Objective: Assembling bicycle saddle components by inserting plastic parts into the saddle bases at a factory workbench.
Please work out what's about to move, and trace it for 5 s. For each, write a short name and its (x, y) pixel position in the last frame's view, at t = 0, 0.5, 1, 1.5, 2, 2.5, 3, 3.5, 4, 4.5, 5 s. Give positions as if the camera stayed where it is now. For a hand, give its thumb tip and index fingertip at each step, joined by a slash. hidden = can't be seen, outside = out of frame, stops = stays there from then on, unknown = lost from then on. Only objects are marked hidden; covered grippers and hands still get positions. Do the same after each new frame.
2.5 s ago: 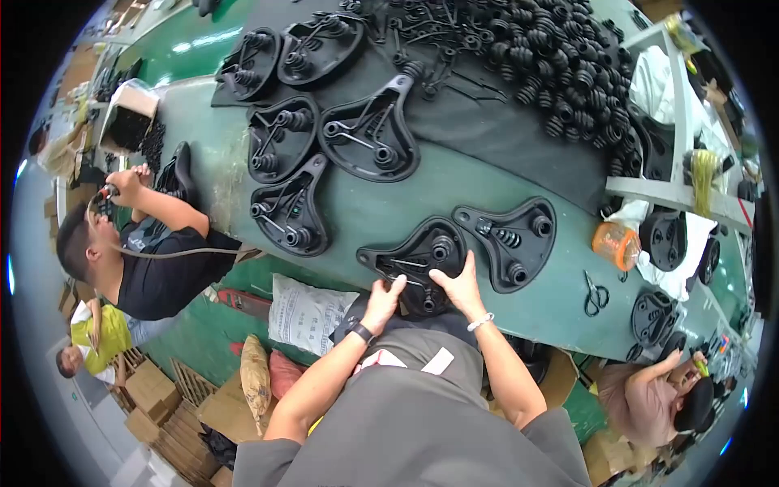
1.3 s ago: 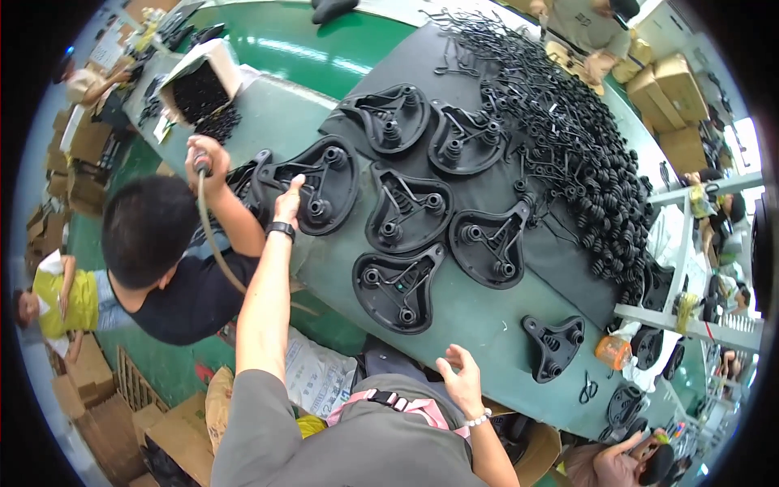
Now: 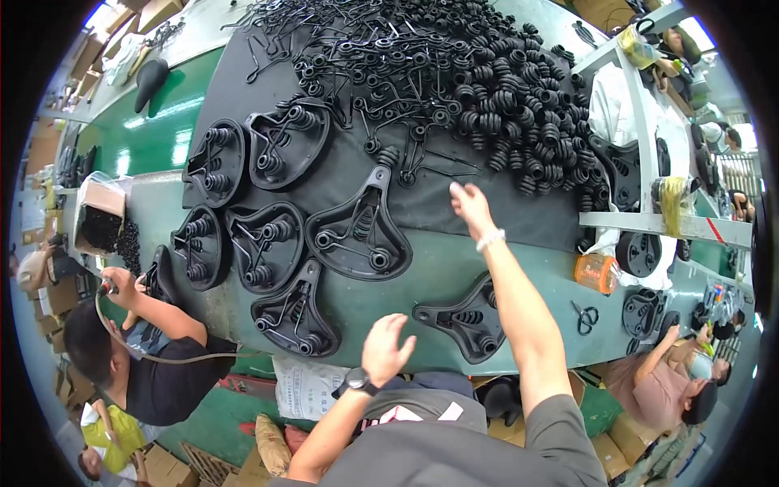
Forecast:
black saddle base: (470, 319) (470, 319) (467, 318) (471, 315) (476, 316) (475, 323) (478, 320) (469, 322) (452, 331) (225, 361) (226, 329)
black wire saddle rail: (441, 167) (508, 239) (526, 319) (456, 332) (460, 323) (470, 329) (469, 327) (462, 320) (458, 324) (249, 341) (241, 313)
left hand: (413, 340)/(403, 317) (423, 330)/(427, 302) (418, 341)/(418, 313) (420, 341)/(422, 311) (418, 343)/(421, 310) (488, 311)/(480, 286) (493, 306)/(482, 274) (448, 348)/(433, 355) (451, 330)/(428, 318) (231, 354)/(248, 348) (224, 318)/(238, 323)
right hand: (451, 184)/(456, 188) (517, 218)/(517, 214) (527, 325)/(546, 305) (471, 339)/(467, 325) (454, 341)/(448, 320) (473, 358)/(486, 338) (474, 353)/(495, 331) (482, 323)/(504, 289) (475, 341)/(488, 324) (333, 393)/(336, 360) (336, 403)/(338, 382)

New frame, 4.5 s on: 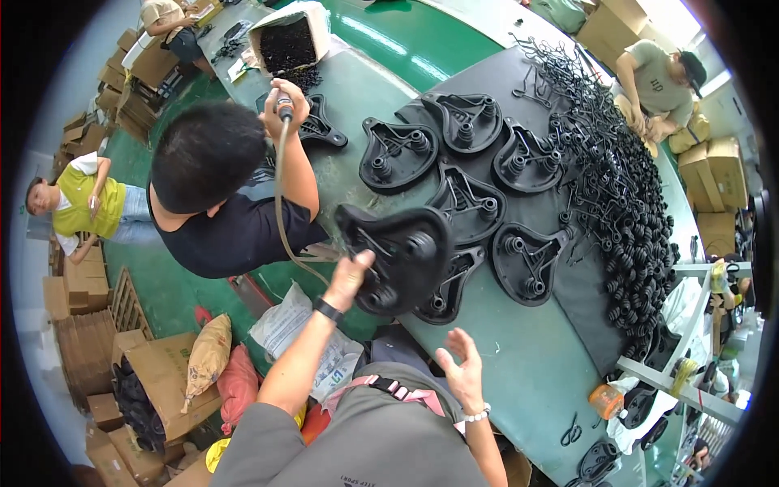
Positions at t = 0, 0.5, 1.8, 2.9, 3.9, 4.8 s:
black saddle base: (396, 256) (364, 229) (413, 303) hidden hidden hidden
black wire saddle rail: (389, 258) (363, 229) hidden hidden hidden hidden
red pallet jack: hidden hidden outside outside (334, 485) outside
left hand: (371, 253)/(376, 262) (349, 219)/(350, 234) (456, 361)/(468, 353) (454, 363)/(487, 372) (465, 345)/(499, 361) (463, 346)/(498, 359)
right hand: (437, 353)/(455, 329) (418, 365)/(434, 348) (419, 420)/(417, 419) outside outside (292, 472)/(286, 474)

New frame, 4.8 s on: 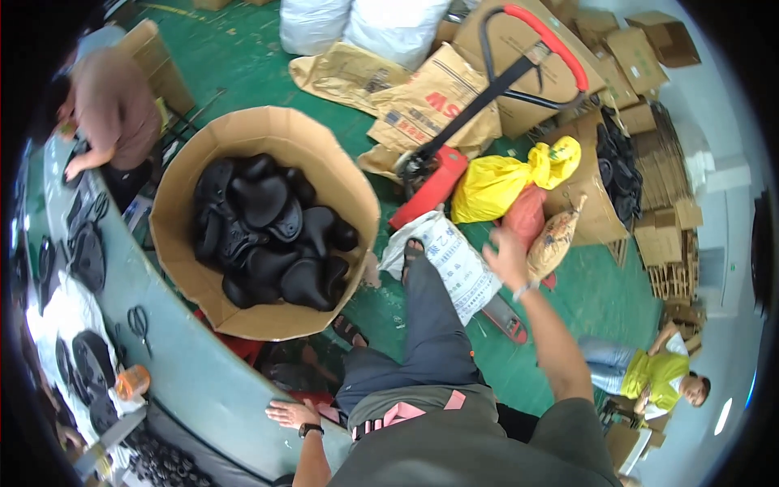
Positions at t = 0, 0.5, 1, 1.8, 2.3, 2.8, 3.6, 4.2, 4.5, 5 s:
large round cardboard box: (264, 223) (264, 223) (264, 228) (248, 189) stops
black saddle base: hidden hidden hidden (216, 214) (229, 228) (189, 242) (300, 445) (309, 448) stops
black saddle base: hidden hidden hidden hidden (290, 250) (291, 187) (215, 378) stops
black saddle base: hidden hidden hidden hidden hidden hidden hidden (163, 353) (172, 355) (200, 451)
black saddle base: hidden hidden hidden hidden hidden hidden hidden (231, 190) (244, 194) (224, 209)
left hand: (305, 403)/(269, 404) (312, 403)/(282, 404) (318, 401)/(283, 406) (257, 214)/(232, 210) (250, 237)/(232, 233) (233, 271)/(204, 271) (303, 421)/(296, 437) (165, 370)/(150, 384) (168, 378)/(168, 383) (220, 471)/(227, 476)
right hand: (486, 248)/(493, 234) (378, 289)/(394, 297) (371, 284)/(377, 289) (307, 248)/(305, 228) (305, 264)/(295, 241) (320, 192)/(322, 184) (220, 311)/(220, 307) (222, 191)/(247, 177) (240, 187)/(247, 189) (240, 187)/(241, 197)

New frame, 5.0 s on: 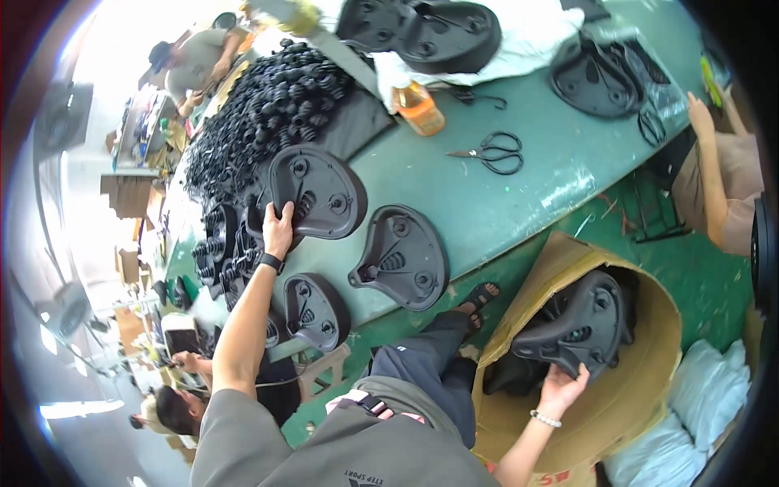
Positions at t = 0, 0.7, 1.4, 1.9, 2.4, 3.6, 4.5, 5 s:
black saddle base: (314, 192) (325, 234) (295, 244) stops
black saddle base: (578, 323) (348, 161) (341, 171) stops
black ribbed plastic spring: hidden hidden (332, 99) (318, 118) (345, 140) stops
black ribbed plastic spring: hidden hidden hidden (307, 127) (310, 150) (366, 182) stops
black ribbed plastic spring: hidden hidden hidden hidden hidden (319, 77) (299, 208) (293, 216)
black ribbed plastic spring: hidden hidden hidden hidden hidden hidden (302, 259) (319, 247)
left hand: (289, 204)/(284, 203) (304, 243)/(299, 237) (295, 239)/(281, 233) (316, 128)/(301, 123) (311, 148)/(302, 143) (363, 187)/(348, 176) (309, 256)/(301, 257) (335, 253)/(322, 238)
right hand: (584, 364)/(577, 352) (392, 167)/(385, 175) (329, 104)/(347, 90) (344, 110)/(334, 119) (364, 154)/(355, 136) (337, 89)/(327, 74) (317, 218)/(307, 196) (312, 222)/(297, 207)

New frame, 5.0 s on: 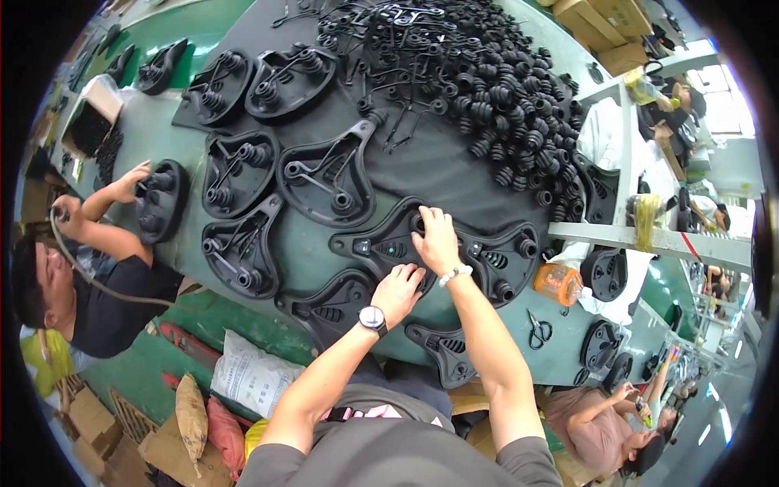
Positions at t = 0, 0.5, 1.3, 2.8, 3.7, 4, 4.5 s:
black ribbed plastic spring: hidden hidden (447, 242) (338, 342) (333, 349) (333, 349) hidden
black wire saddle rail: hidden hidden hidden hidden (423, 160) (458, 173) (301, 336)
left hand: (418, 294)/(420, 270) (409, 298)/(413, 273) (423, 230)/(433, 234) (356, 360)/(354, 329) (350, 270)/(344, 247) (367, 275)/(360, 231) (314, 318)/(312, 310)
right hand: (416, 235)/(422, 208) (415, 223)/(427, 196) (495, 194)/(499, 178) (349, 294)/(357, 271) (441, 181)/(436, 194) (475, 195)/(480, 209) (308, 373)/(329, 318)

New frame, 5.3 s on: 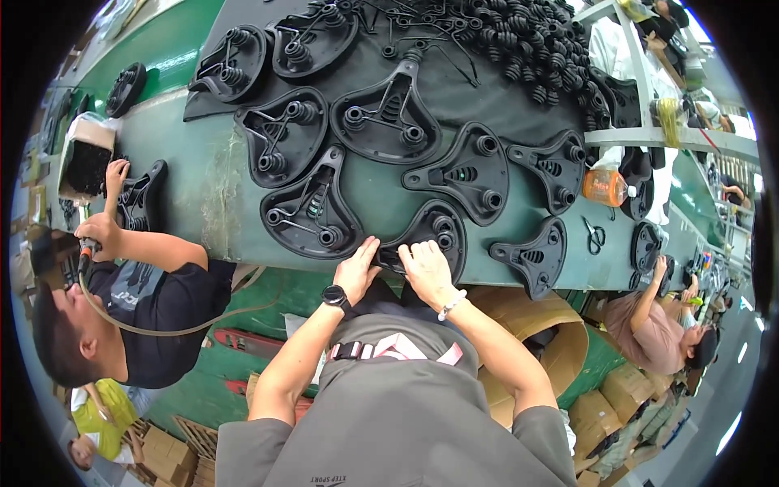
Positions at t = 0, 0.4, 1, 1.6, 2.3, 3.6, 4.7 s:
black saddle base: (426, 243) (425, 241) (427, 248) (434, 250) (311, 237) (207, 149) (145, 217)
black saddle base with rail: (310, 212) (310, 212) (310, 212) (310, 212) (310, 212) (310, 212) (326, 240)
black ribbed plastic spring: hidden hidden (447, 279) (443, 281) (356, 285) (197, 177) hidden
black ribbed plastic spring: (444, 231) (444, 231) (442, 228) (446, 230) (355, 190) (219, 125) hidden
black wire saddle rail: (411, 253) (415, 256) (424, 256) (427, 257) (330, 237) (205, 149) hidden
left hand: (377, 269)/(377, 240) (384, 269)/(384, 240) (447, 235)/(432, 213) (433, 257)/(402, 223) (332, 274)/(307, 248) (183, 151)/(203, 156) (318, 271)/(314, 264)
right hand: (408, 264)/(406, 254) (419, 287)/(429, 256) (429, 289)/(440, 273) (440, 288)/(458, 263) (378, 283)/(396, 240) (406, 295)/(413, 284) (357, 248)/(359, 217)

